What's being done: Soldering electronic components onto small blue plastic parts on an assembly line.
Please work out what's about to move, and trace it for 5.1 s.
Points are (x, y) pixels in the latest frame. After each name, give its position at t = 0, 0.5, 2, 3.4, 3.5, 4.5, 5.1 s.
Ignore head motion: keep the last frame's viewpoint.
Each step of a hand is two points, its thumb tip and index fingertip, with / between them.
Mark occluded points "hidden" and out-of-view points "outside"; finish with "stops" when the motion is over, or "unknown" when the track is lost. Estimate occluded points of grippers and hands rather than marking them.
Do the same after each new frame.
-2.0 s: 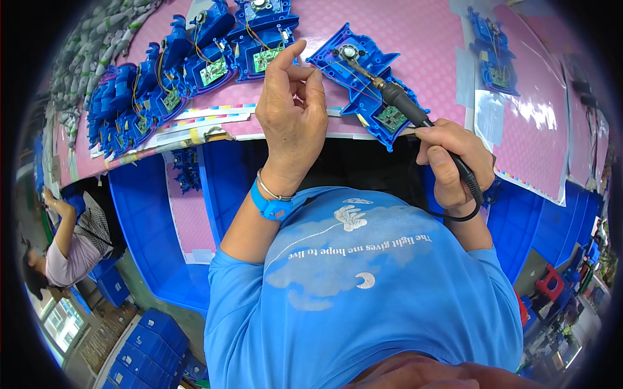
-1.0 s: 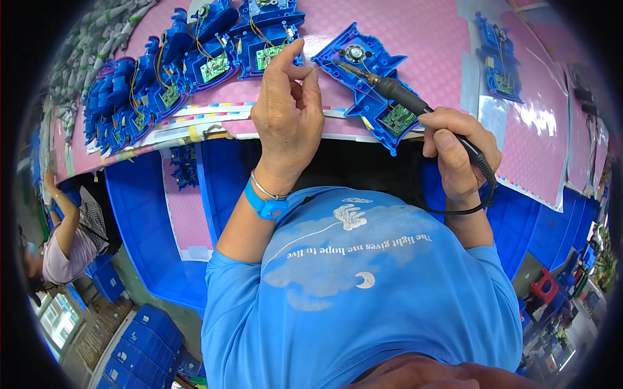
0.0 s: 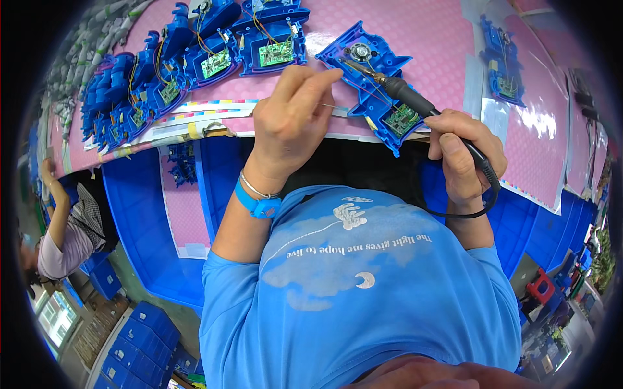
black soldering iron: (417, 102) (420, 101) (435, 102) (438, 106) (438, 107) (476, 104) (546, 126)
blue plastic housing with circuit board: (377, 89) (377, 89) (377, 89) (377, 89) (377, 89) (379, 87) (334, 19)
thin solder wire: (331, 106) (340, 109) (335, 103) (353, 106) (353, 106) (353, 132) (447, 156)
left hand: (323, 91)/(336, 71) (333, 88)/(338, 76) (328, 91)/(337, 74) (347, 90)/(357, 77) (347, 90)/(357, 77) (350, 118)/(368, 102) (439, 94)/(462, 99)
right hand: (446, 138)/(432, 120) (448, 140)/(435, 120) (465, 146)/(449, 124) (466, 151)/(452, 129) (467, 150)/(453, 128) (500, 150)/(491, 126) (547, 160)/(546, 138)

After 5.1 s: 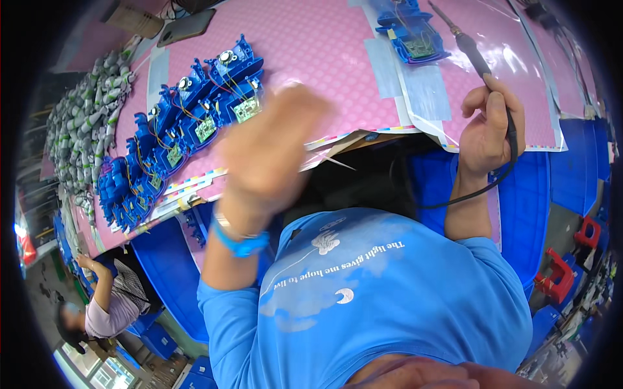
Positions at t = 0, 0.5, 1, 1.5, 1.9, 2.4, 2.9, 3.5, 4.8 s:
black soldering iron: (477, 60) (488, 60) (390, 75) (407, 77) (401, 82) (403, 90) (385, 75) (377, 74) (387, 78)
blue plastic housing with circuit board: (409, 27) (406, 27) (340, 100) (340, 99) (343, 99) (334, 102) stops
thin solder wire: (336, 161) (327, 155) (321, 150) (298, 101) (306, 100) (304, 162) (287, 96) (321, 124) hidden
left hand: (305, 111)/(320, 104) (383, 34)/(397, 30) (320, 146)/(312, 118) (290, 114)/(299, 90) (307, 96)/(307, 72) (302, 148)/(303, 132) (273, 111)/(283, 90) (324, 129)/(320, 104) (327, 131)/(329, 120)
right hand: (497, 97)/(485, 73) (498, 93)/(489, 73) (390, 115)/(381, 84) (413, 123)/(407, 103) (428, 120)/(415, 101) (433, 124)/(420, 105) (368, 110)/(371, 84) (370, 104)/(366, 82) (372, 102)/(372, 74)

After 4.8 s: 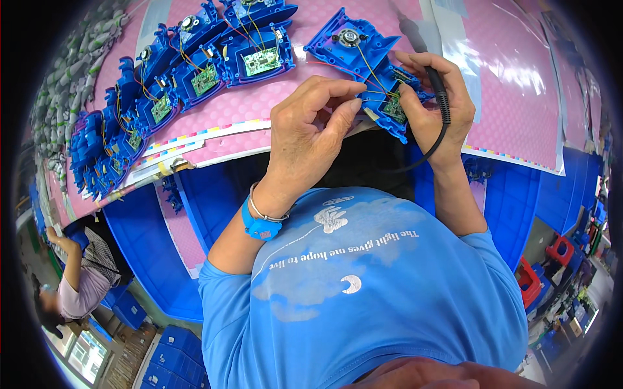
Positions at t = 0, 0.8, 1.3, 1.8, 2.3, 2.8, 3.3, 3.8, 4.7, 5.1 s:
black soldering iron: (429, 64) (422, 58) (422, 58) (456, 60) (434, 96) (425, 90) (435, 91) (411, 85) stops
thin solder wire: hidden hidden hidden (318, 54) (324, 53) (325, 55) (323, 55) (315, 55) (318, 54) (324, 69)
left hand: (354, 104)/(360, 92) (356, 106)/(362, 93) (356, 106)/(362, 93) (310, 62)/(302, 39) (319, 59)/(309, 33) (317, 64)/(318, 35) (315, 63)/(312, 35) (305, 67)/(303, 40) (310, 63)/(311, 36) (319, 78)/(330, 60)
right hand: (406, 83)/(415, 55) (406, 78)/(408, 52) (404, 83)/(410, 54) (452, 101)/(455, 81) (471, 143)/(454, 119) (459, 129)/(442, 108) (467, 134)/(451, 114) (445, 120)/(427, 99) stops

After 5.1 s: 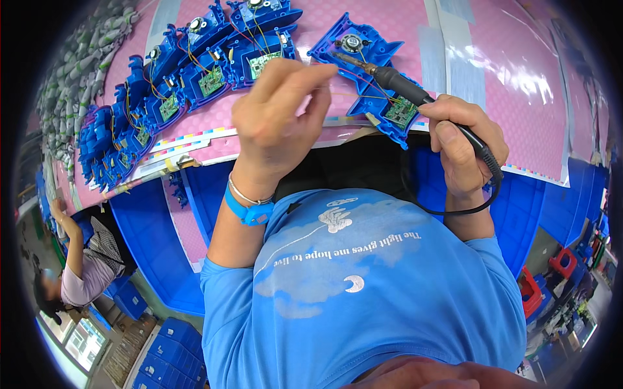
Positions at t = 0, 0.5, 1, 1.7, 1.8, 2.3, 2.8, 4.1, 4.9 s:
black soldering iron: (410, 90) (411, 90) (410, 90) (420, 92) (423, 93) (428, 94) (440, 98) (440, 92) (442, 78)
thin solder wire: (327, 73) (334, 91) (338, 87) (335, 84) (335, 84) (331, 87) (349, 114) (352, 98) (358, 111)
left hand: (322, 82)/(332, 65) (330, 82)/(331, 71) (327, 83)/(328, 72) (326, 82)/(329, 71) (326, 82)/(329, 71) (325, 84)/(332, 72) (336, 107)/(342, 95) (340, 88)/(347, 68) (355, 110)/(357, 98)
right hand: (442, 128)/(425, 109) (443, 124)/(427, 107) (444, 124)/(426, 106) (455, 133)/(439, 113) (457, 135)/(441, 113) (462, 137)/(446, 116) (481, 144)/(462, 117) (478, 140)/(458, 115) (440, 140)/(446, 113)

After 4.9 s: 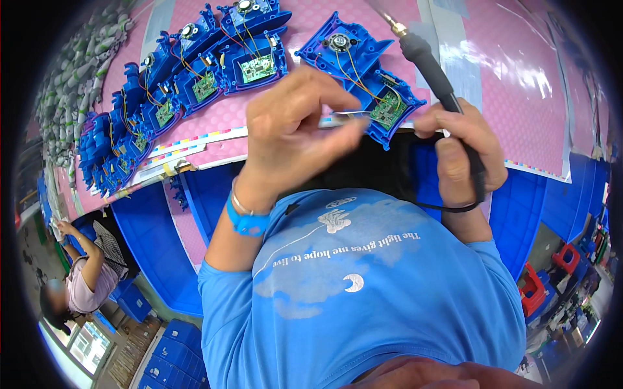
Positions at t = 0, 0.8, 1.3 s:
black soldering iron: (435, 76) (492, 102) (503, 106)
blue plastic housing with circuit board: (362, 77) (365, 79) (335, 37)
thin solder wire: (350, 113) (410, 156) (421, 153)
left hand: (348, 112)/(348, 100) (333, 120)/(349, 98) (299, 37)/(322, 30)
right hand: (434, 140)/(440, 113) (456, 152)/(476, 149) (469, 151)/(491, 150)

